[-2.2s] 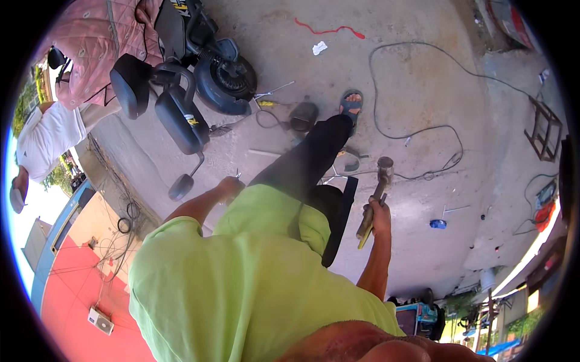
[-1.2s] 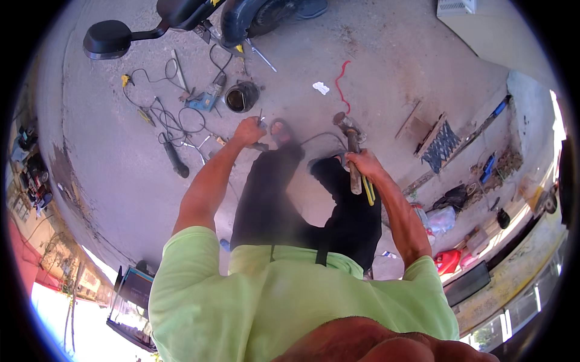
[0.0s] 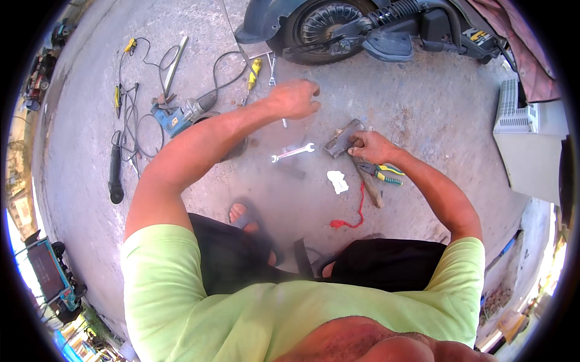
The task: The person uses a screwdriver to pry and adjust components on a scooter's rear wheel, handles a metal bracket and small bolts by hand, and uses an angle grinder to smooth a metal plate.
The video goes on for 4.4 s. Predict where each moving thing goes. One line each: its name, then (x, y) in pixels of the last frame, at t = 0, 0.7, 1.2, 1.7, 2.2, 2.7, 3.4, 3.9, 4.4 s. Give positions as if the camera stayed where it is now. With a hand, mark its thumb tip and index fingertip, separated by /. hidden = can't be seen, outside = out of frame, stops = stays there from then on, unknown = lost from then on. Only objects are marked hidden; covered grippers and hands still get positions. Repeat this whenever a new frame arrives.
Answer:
yellow-handled screwdriver: (252, 80) hidden hidden hidden hidden (254, 76) (347, 96) (356, 87) (358, 84)
left hand: (315, 105)/(311, 94) (290, 62)/(284, 57) (281, 53)/(281, 52) (281, 54)/(281, 50) (256, 80)/(254, 72) (256, 90)/(251, 89) (332, 60)/(342, 72) (350, 54)/(351, 62) (350, 53)/(352, 61)
right hand: (351, 154)/(352, 143) (361, 159)/(362, 155) (360, 161)/(361, 159) (363, 156)/(364, 150) (346, 152)/(345, 149) (342, 143)/(339, 138) (335, 113)/(335, 119) (355, 86)/(343, 86) (358, 83)/(345, 85)

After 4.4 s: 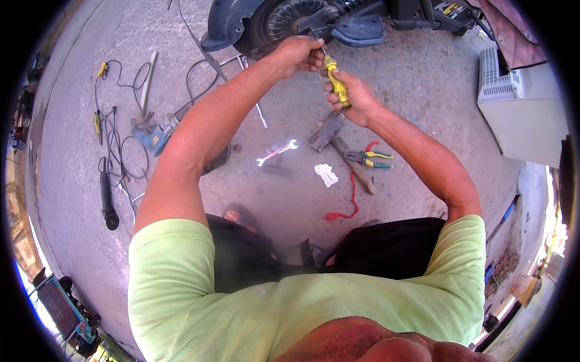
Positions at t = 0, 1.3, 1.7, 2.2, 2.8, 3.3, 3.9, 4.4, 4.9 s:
black slotted metal bracket: (275, 45) (275, 45) (275, 45) (275, 45) (275, 45) (275, 45) (277, 32) (278, 27) (277, 25)
left hand: (322, 41)/(326, 49) (328, 38)/(333, 48) (326, 37)/(331, 47) (323, 36)/(331, 46) (322, 35)/(329, 44) (266, 59)/(263, 65) (247, 42)/(252, 44) (259, 32)/(268, 36) (255, 28)/(269, 33)
right hand: (334, 71)/(321, 75) (352, 74)/(344, 85) (352, 75)/(342, 84) (349, 72)/(339, 83) (343, 70)/(334, 83) (340, 72)/(339, 81) (342, 76)/(337, 84) stops

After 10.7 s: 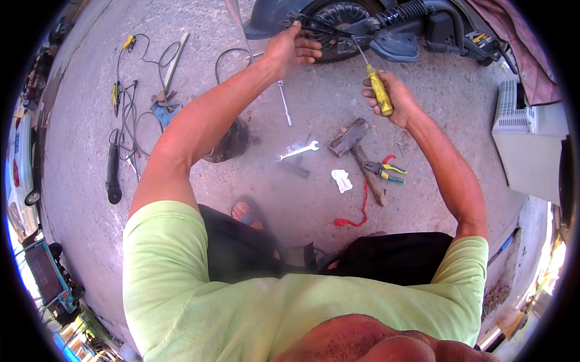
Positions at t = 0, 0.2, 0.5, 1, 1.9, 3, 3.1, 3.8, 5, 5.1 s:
yellow-handled screwdriver: (373, 76) (376, 75) (375, 75) (375, 74) (376, 75) (374, 77) (375, 78) (335, 66) stops
left hand: (296, 24)/(310, 34) (297, 24)/(310, 34) (296, 23)/(310, 34) (296, 23)/(311, 34) (295, 24)/(311, 34) (302, 32)/(311, 41) (302, 33)/(311, 41) (304, 26)/(316, 31) (329, 29)/(338, 36) (330, 28)/(338, 35)
right hand: (374, 75)/(368, 84) (378, 77)/(370, 84) (377, 76)/(369, 83) (376, 77)/(374, 82) (373, 79)/(371, 85) (373, 79)/(374, 83) (371, 85)/(377, 86) (355, 50)/(358, 58) (358, 34)/(363, 42) (357, 35)/(361, 41)

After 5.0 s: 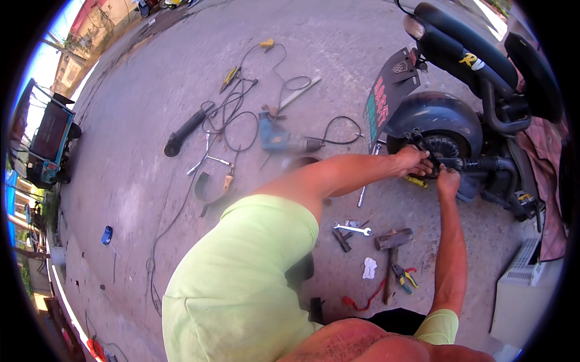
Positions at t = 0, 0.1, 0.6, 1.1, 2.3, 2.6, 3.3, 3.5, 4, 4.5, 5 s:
black slotted metal bracket: (427, 152) (427, 152) (427, 150) (429, 150) (403, 214) (406, 221) (395, 220) (394, 220) (407, 214) (435, 243) (436, 232)
black metal pot: (302, 166) (302, 166) (302, 166) (302, 166) (302, 166) (302, 166) (308, 179) stops
small square silver plate: hidden hidden hidden (287, 161) (287, 161) (287, 161) (287, 161) (287, 161) (280, 160) (247, 174) (284, 226)
left hand: (427, 151)/(429, 159) (428, 150)/(429, 158) (429, 153)/(430, 160) (429, 152)/(430, 163) (396, 193)/(389, 193) (307, 119)/(310, 119) (305, 208)/(289, 168) (294, 201)/(291, 173) (284, 165)/(276, 158) (240, 173)/(240, 173) (275, 228)/(275, 229)
right hand: (442, 164)/(441, 171) (441, 164)/(440, 170) (441, 165)/(444, 170) (440, 167)/(445, 169) (404, 207)/(401, 210) (406, 220)/(404, 221) (396, 220)/(394, 221) (395, 220)/(394, 221) (408, 215)/(407, 216) (436, 245)/(439, 243) (431, 233)/(443, 228)

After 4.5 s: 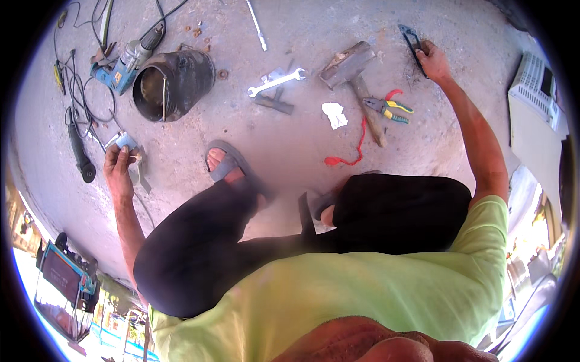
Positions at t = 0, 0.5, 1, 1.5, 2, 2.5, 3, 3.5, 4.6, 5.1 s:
black slotted metal bracket: (414, 45) (410, 32) (408, 31) (408, 31) (410, 31) (409, 32) (405, 30) (406, 30) (406, 45) (404, 42)
black metal pot: (174, 84) (174, 84) (174, 84) (174, 84) (147, 103) (119, 121) stops
small square silver plate: (127, 142) (184, 175) (227, 150) (232, 106) (231, 111) (231, 111) (199, 102) (189, 101) (209, 84) (209, 84)
long gray-green metal strip: (106, 22) hidden hidden hidden hidden hidden hidden hidden (116, 14) (53, 52)
left hand: (123, 148)/(125, 143) (181, 180)/(184, 177) (220, 155)/(222, 148) (231, 107)/(219, 102) (191, 80)/(181, 77) (219, 103)/(205, 98) (206, 105)/(191, 105) (193, 105)/(179, 98) (113, 27)/(109, 25) (67, 28)/(72, 26)
right hand: (417, 49)/(420, 44) (403, 34)/(418, 25) (398, 31)/(416, 23) (400, 32)/(417, 24) (401, 32)/(419, 24) (400, 32)/(418, 24) (397, 32)/(414, 24) (398, 32)/(416, 23) (398, 44)/(416, 37) (398, 42)/(416, 35)

